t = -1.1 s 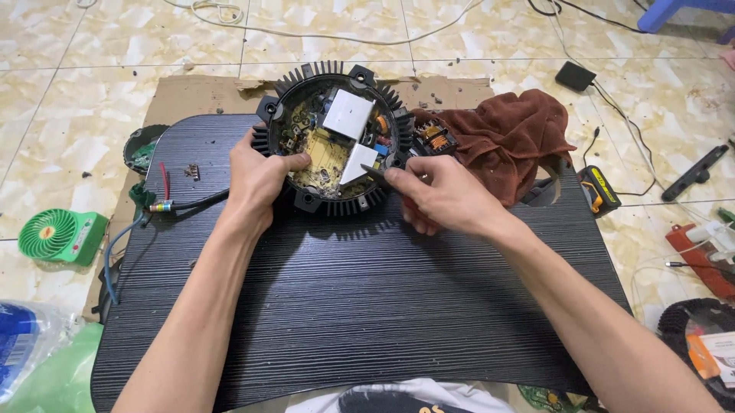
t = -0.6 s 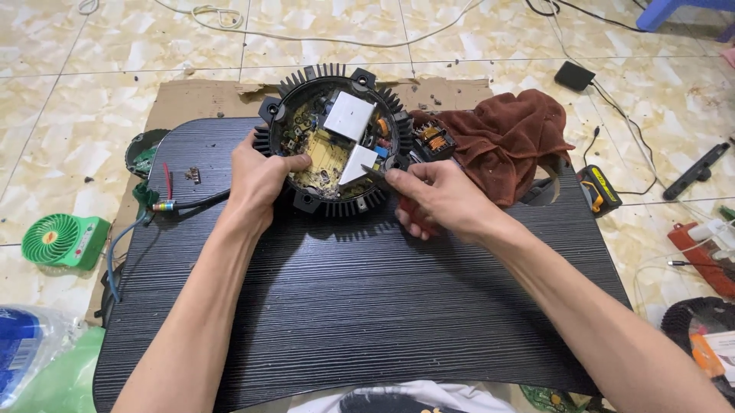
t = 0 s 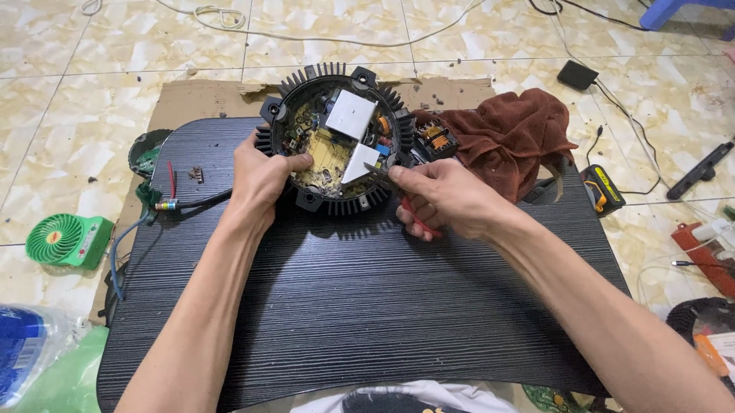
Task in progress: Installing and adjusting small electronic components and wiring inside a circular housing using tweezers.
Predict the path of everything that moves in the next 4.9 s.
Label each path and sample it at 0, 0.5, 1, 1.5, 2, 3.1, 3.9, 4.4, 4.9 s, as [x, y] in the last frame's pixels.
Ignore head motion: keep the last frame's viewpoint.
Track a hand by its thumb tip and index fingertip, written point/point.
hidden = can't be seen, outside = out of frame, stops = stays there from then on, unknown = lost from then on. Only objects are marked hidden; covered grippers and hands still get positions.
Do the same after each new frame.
red-handled pliers: [401, 190] [396, 195] [389, 204] [392, 194] [397, 190] [397, 186] [419, 168] [413, 138] [407, 179]
left hand: [317, 162]/[293, 135] [315, 165]/[293, 141] [316, 164]/[286, 145] [315, 171]/[255, 152] [317, 180]/[260, 164] [320, 195]/[263, 168] [304, 177]/[282, 148] [300, 156]/[270, 149] [287, 131]/[263, 126]
right hand: [394, 165]/[406, 196] [388, 184]/[401, 212] [383, 190]/[393, 218] [391, 185]/[404, 196] [388, 193]/[406, 194] [387, 183]/[403, 191] [402, 162]/[412, 167] [396, 145]/[409, 129] [391, 185]/[401, 174]

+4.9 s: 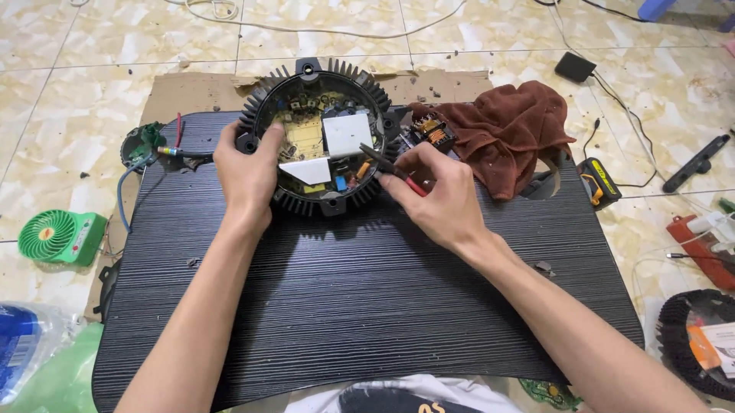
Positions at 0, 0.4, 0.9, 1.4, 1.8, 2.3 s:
red-handled pliers: [402, 176] [407, 156] [405, 151] [408, 152] [407, 151] [402, 141]
left hand: [280, 127]/[257, 122] [278, 128]/[261, 118] [277, 124]/[263, 116] [277, 131]/[263, 109] [276, 131]/[263, 112] [282, 129]/[256, 100]
right hand: [386, 182]/[396, 171] [391, 157]/[409, 149] [393, 147]/[408, 141] [389, 149]/[407, 144] [391, 153]/[404, 145] [383, 140]/[403, 133]

